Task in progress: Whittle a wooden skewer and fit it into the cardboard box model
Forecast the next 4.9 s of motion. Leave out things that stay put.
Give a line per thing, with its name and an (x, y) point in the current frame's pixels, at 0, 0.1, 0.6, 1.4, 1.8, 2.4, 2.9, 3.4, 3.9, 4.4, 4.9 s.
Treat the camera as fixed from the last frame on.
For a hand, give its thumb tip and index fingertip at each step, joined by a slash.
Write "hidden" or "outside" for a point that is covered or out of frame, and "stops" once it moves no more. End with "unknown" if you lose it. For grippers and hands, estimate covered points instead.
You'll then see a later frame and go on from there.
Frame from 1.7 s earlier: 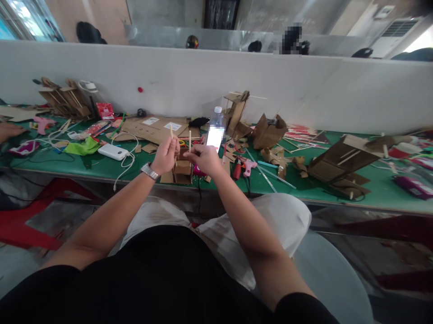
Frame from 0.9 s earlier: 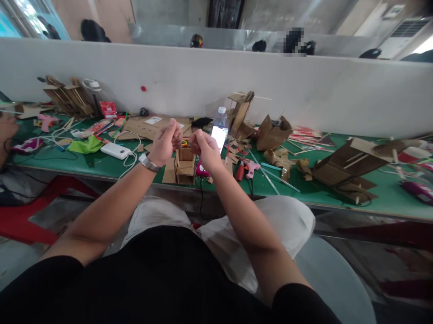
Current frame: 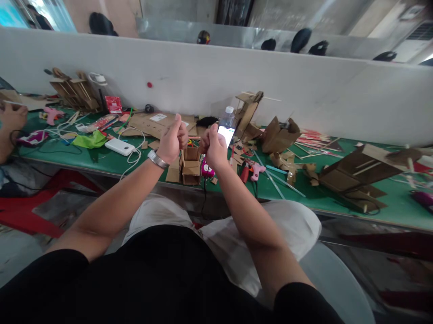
left hand: (174, 109)/(176, 134) (174, 109)/(176, 135) (183, 112)/(181, 137) (187, 116)/(183, 140) (188, 117)/(183, 140) (190, 119)/(183, 140) (189, 121)/(184, 143) stops
right hand: (220, 123)/(210, 143) (221, 123)/(210, 143) (214, 124)/(209, 143) (208, 130)/(203, 149) (208, 131)/(204, 150) (207, 132)/(203, 151) (208, 132)/(203, 151) (209, 133)/(203, 150) (211, 133)/(204, 150) (209, 134)/(203, 151) (208, 132)/(203, 151)

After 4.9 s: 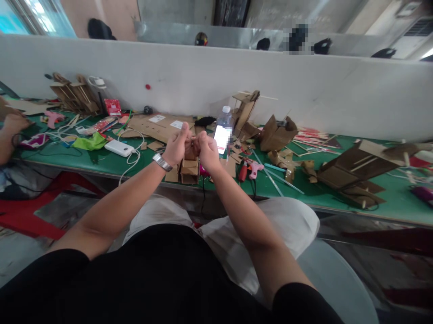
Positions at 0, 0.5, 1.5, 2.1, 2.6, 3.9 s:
wooden skewer: (184, 151) (188, 140) stops
wooden skewer: hidden (205, 134) (205, 138) (209, 139) (201, 145) hidden
left hand: (184, 121)/(182, 142) (194, 155)/(184, 145) (199, 166)/(195, 178) (197, 167)/(198, 173) (196, 164)/(198, 164) (203, 186)/(197, 177)
right hand: (204, 131)/(200, 149) (209, 130)/(199, 145) (200, 136)/(203, 152) (206, 135)/(202, 154) (191, 145)/(187, 149) (197, 134)/(201, 152)

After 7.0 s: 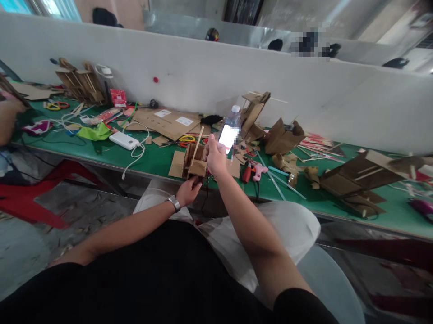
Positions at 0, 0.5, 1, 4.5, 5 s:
small open cardboard box model: hidden (198, 170) (197, 170) (165, 177) (166, 178)
wooden skewer: (198, 143) (198, 143) (198, 143) (199, 172) (198, 175)
right hand: (213, 131)/(212, 151) (215, 133)/(212, 153) (213, 135)/(213, 154) (204, 173)/(203, 181) (202, 175)/(199, 182)

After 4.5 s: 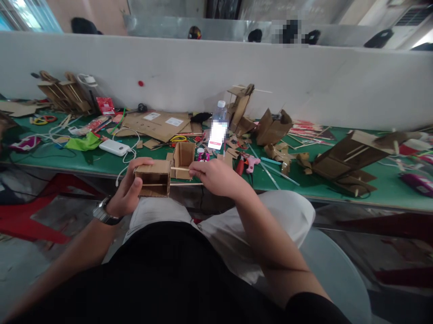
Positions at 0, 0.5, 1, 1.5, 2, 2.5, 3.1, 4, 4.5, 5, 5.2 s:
small open cardboard box model: (153, 178) (154, 179) (152, 176) (156, 184) (164, 178) (162, 173) (163, 174) (163, 173) (164, 171) (166, 169) (163, 165)
wooden skewer: (184, 169) (184, 172) (181, 170) (181, 177) (188, 169) (190, 168) (189, 167) (190, 166) (191, 166) (196, 161) (194, 149)
wooden skewer: (185, 184) (184, 188) (184, 192) (186, 200) (191, 190) (193, 187) (192, 187) (193, 187) (195, 184) (197, 182) (195, 170)
left hand: (139, 178)/(152, 163) (143, 174)/(155, 163) (140, 163)/(154, 163) (149, 172)/(161, 170) (151, 163)/(165, 162) (146, 156)/(165, 156) stops
right hand: (193, 171)/(193, 178) (192, 173)/(189, 180) (191, 174)/(187, 177) (184, 178)/(184, 183) (191, 170)/(192, 177) (197, 168)/(201, 176) (194, 168)/(198, 175) (194, 167)/(194, 173) (196, 167)/(193, 173) (199, 163)/(200, 166) (212, 147)/(209, 149)

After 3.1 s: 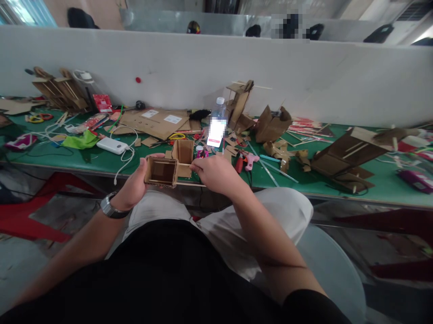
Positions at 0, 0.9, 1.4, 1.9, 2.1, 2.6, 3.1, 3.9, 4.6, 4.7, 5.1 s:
small open cardboard box model: (161, 172) (161, 171) (162, 169) (164, 167) (161, 163) (179, 168) (182, 174) (183, 164) (160, 167) stops
wooden skewer: (187, 165) (188, 164) (189, 164) (194, 159) (192, 146) (183, 127) (170, 129) (173, 130) (188, 146) (186, 153) (183, 164)
wooden skewer: (191, 184) (191, 185) (194, 182) (196, 180) (194, 167) (200, 140) (196, 132) (197, 131) (191, 160) (187, 164) (183, 175)
right hand: (192, 166)/(197, 172) (193, 164)/(193, 171) (195, 165)/(192, 171) (198, 161)/(198, 164) (211, 144)/(207, 146) (195, 160)/(186, 152) (196, 168)/(185, 156) (190, 169)/(189, 148) (203, 149)/(205, 129) (197, 156)/(196, 146) (186, 164)/(188, 167)

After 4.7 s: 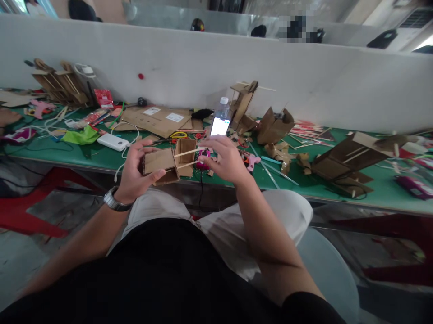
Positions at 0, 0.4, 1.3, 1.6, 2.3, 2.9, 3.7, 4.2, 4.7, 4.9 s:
small open cardboard box model: (161, 166) (161, 167) (159, 168) (160, 170) (160, 168) (159, 168) (160, 167) (159, 164) (154, 155) (155, 157)
wooden skewer: (189, 152) (186, 163) (181, 168) (181, 171) (182, 169) (183, 166) (182, 165) (190, 150) (195, 151) (196, 156)
wooden skewer: (190, 164) (186, 174) (182, 177) hidden hidden (185, 178) (184, 177) (187, 168) (184, 167) (182, 169)
left hand: (166, 172)/(151, 143) (167, 173)/(153, 145) (169, 179)/(159, 153) (169, 182)/(160, 155) (170, 181)/(162, 154) (165, 168)/(159, 150) (167, 173)/(158, 148) (147, 150)/(145, 143) (135, 155)/(147, 142) (131, 158)/(145, 141)
right hand: (200, 156)/(199, 146) (189, 163)/(191, 166) (183, 172)/(182, 177) (182, 174)/(182, 181) (184, 174)/(182, 180) (185, 169)/(184, 173) (183, 170)/(182, 173) (192, 166)/(194, 166) (188, 167)/(189, 174) (184, 170)/(187, 181)

